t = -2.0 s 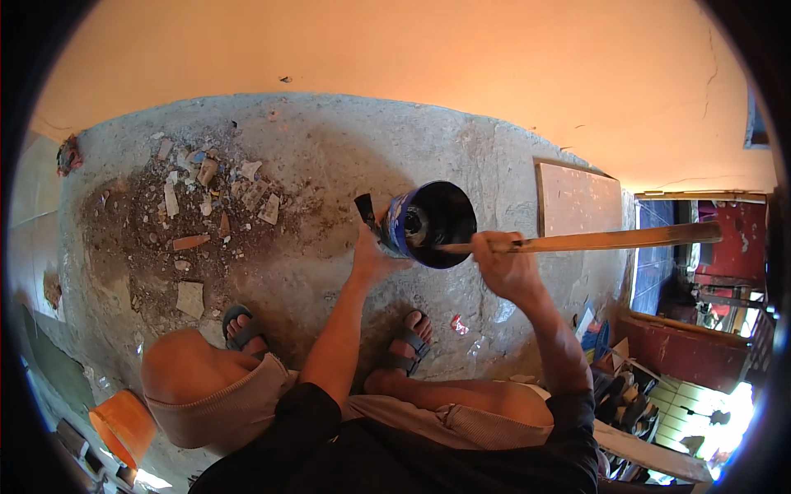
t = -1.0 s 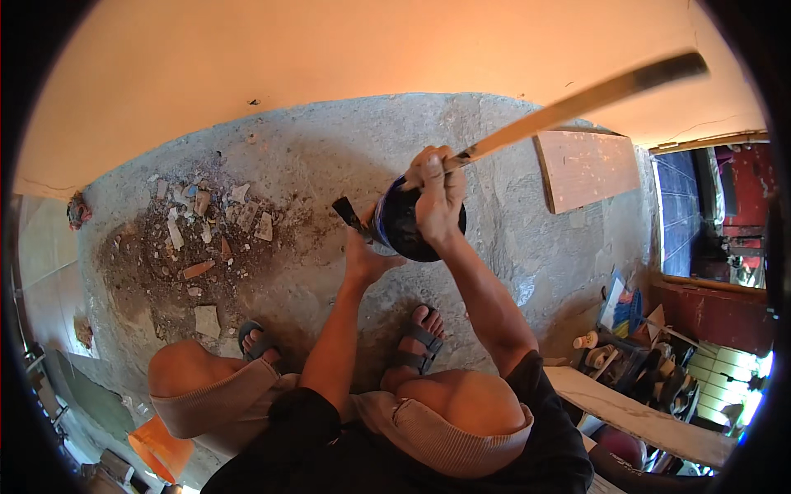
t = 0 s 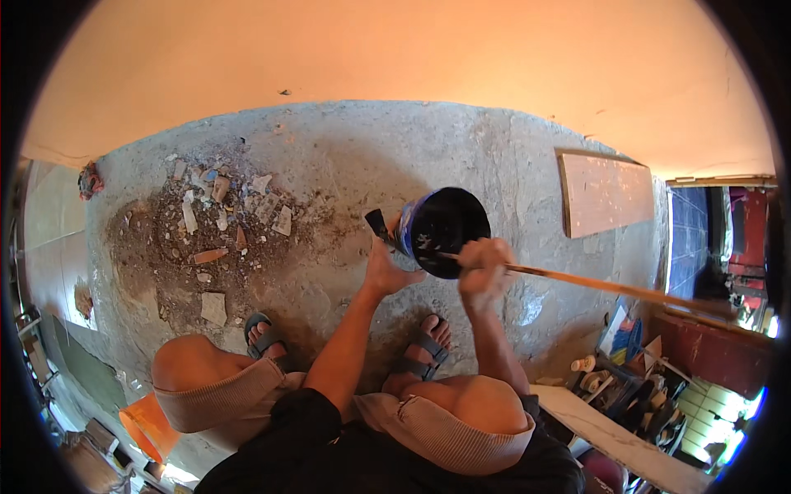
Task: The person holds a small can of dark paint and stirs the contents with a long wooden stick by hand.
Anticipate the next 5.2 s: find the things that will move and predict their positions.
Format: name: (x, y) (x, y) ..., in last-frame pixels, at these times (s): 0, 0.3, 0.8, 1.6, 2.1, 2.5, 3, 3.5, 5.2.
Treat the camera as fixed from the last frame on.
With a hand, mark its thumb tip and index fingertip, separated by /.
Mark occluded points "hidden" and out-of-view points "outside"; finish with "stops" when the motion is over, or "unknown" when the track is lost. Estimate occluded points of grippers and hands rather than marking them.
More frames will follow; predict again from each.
long wooden stick: (587, 283) (596, 289) (603, 277) (590, 284) (596, 303) (589, 268) (589, 253) (596, 281) (617, 275)
small black paintbrush: (382, 231) (387, 236) (392, 242) (390, 241) (397, 239) (388, 239) (387, 235) (395, 239) (398, 237)
left hand: (426, 266)/(401, 209) (435, 268)/(404, 208) (439, 265)/(402, 211) (438, 263)/(400, 211) (444, 263)/(406, 208) (439, 265)/(404, 209) (437, 269)/(404, 208) stops
right hand: (499, 230)/(490, 253) (497, 227)/(490, 250) (506, 220)/(498, 239) (512, 232)/(500, 251) (503, 242)/(493, 265) (480, 229)/(472, 250) (476, 207)/(467, 222) (499, 217)/(487, 230) (511, 239)/(503, 257)

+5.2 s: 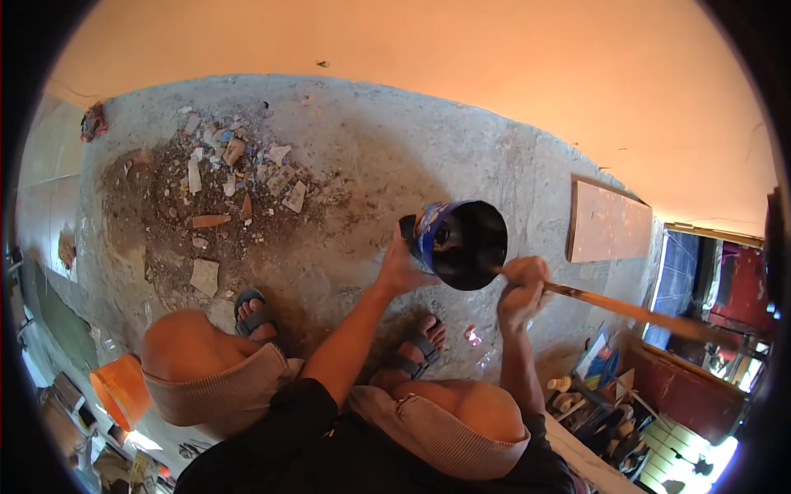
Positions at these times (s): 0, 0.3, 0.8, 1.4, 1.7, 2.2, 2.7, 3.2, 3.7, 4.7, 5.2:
blue paint can: (461, 245) (460, 243) (465, 244) (443, 230) (451, 236) (440, 231) (451, 241) (457, 241) stops
long wooden stick: (618, 306) (600, 310) (615, 324) (603, 291) (609, 287) (601, 313) (614, 322) (603, 281) (603, 298) (596, 288) (596, 308)
small black paintbrush: (409, 233) (407, 234) (411, 234) (397, 225) (396, 235) (388, 235) (393, 237) (403, 240) (396, 240) (399, 245) (405, 246)
left hand: (442, 274)/(424, 211) (441, 272)/(418, 210) (447, 273)/(429, 210) (443, 270)/(424, 207) (444, 276)/(432, 212) (445, 269)/(430, 222) (440, 265)/(427, 221) (444, 265)/(420, 213) (439, 269)/(408, 216) (439, 270)/(412, 216) (446, 272)/(417, 214)
right hand: (525, 256)/(513, 271) (517, 237)/(502, 244) (531, 259)/(517, 276) (500, 221)/(487, 235) (499, 233)/(488, 255) (512, 226)/(499, 238) (534, 244)/(520, 260) (512, 238)/(497, 255) (521, 230)/(502, 248) (506, 243)/(498, 261) (530, 242)/(513, 260)

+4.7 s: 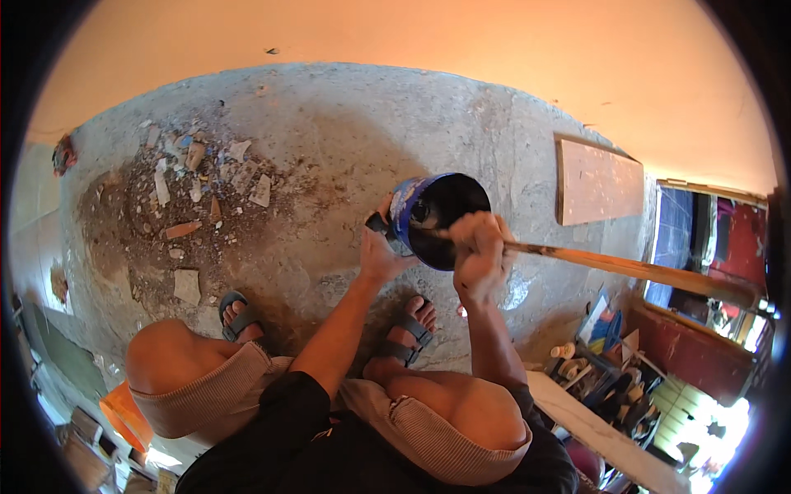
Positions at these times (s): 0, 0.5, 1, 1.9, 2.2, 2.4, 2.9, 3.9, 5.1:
long wooden stick: (593, 261) (595, 282) (610, 268) (620, 275) (602, 261) (600, 261) (593, 265) (605, 250) (612, 256)
right hand: (492, 217)/(485, 237) (518, 215)/(500, 234) (521, 229)/(506, 246) (527, 213)/(517, 235) (519, 205)/(501, 222) (502, 221)/(488, 244) (507, 210)/(495, 229) (505, 216)/(493, 241) (509, 214)/(496, 237)

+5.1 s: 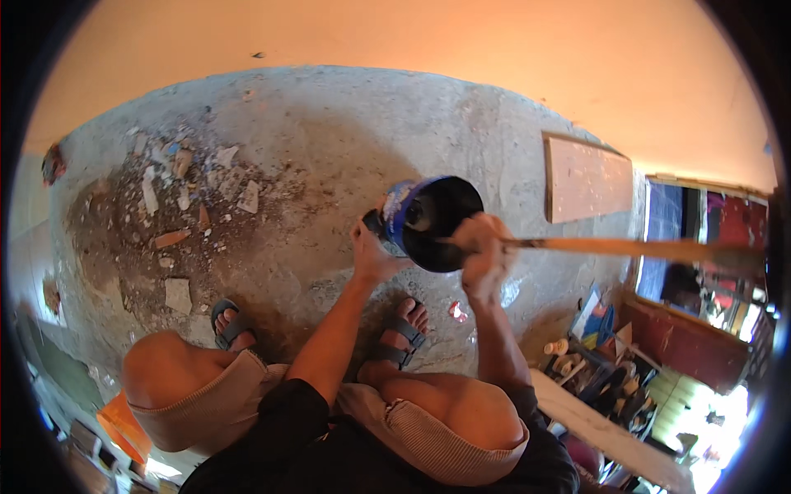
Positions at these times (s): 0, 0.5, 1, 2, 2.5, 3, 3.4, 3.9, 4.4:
blue paint can: (433, 222) (416, 214) (419, 216) (432, 219) (419, 213) (418, 215) (431, 220) (427, 219) (434, 224)
long wooden stick: (599, 247) (589, 245) (596, 267) (596, 274) (569, 286) (581, 276) (594, 281) (581, 246) (601, 284)
small black paintbrush: (376, 226) (364, 222) (360, 222) (371, 222) (362, 221) (364, 219) (371, 222) stops
right hand: (490, 210)/(479, 234) (459, 198)/(454, 223) (493, 195)/(478, 220) (486, 228)/(472, 244) (465, 220)/(447, 238) (476, 197)/(459, 215) (495, 205)/(486, 232) (474, 208)/(468, 231) (508, 216)/(498, 236)

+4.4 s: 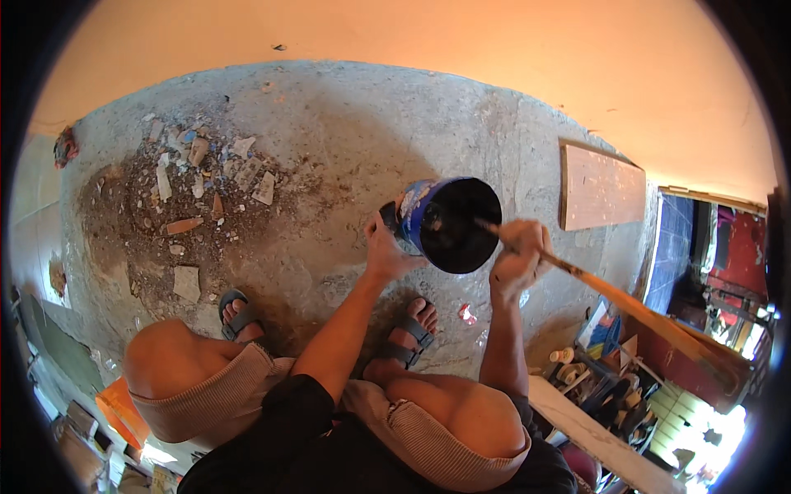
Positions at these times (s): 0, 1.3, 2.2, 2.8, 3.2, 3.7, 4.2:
long wooden stick: (613, 293) (597, 293) (604, 288) (584, 303) (591, 297) (591, 287) (593, 293)
small black paintbrush: (392, 220) (386, 219) (382, 219) (371, 216) stops
right hand: (526, 221)/(515, 240) (498, 234)/(487, 254) (522, 230)/(511, 252) (523, 223)/(505, 240) (518, 227)/(502, 250) (526, 229)/(508, 251) (532, 231)/(512, 251)

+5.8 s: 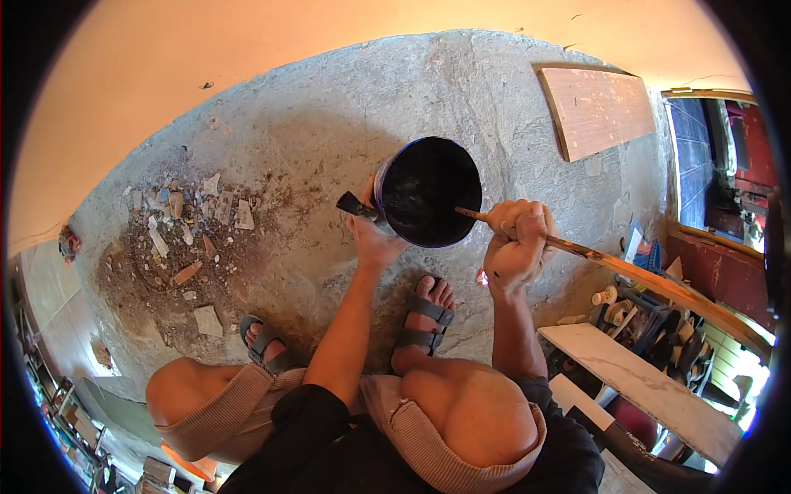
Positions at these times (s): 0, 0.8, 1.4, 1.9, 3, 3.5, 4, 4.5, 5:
long wooden stick: (618, 266) (609, 271) (592, 254) (576, 242) (586, 259) (592, 260) (589, 260) (593, 272) (576, 239)
right hand: (534, 203)/(519, 230) (545, 199)/(527, 221) (516, 178)/(495, 202) (505, 202)/(493, 226) (527, 202)/(512, 234) (529, 203)/(513, 232) (521, 207)/(508, 233) (552, 204)/(531, 228) (528, 193)/(512, 226)

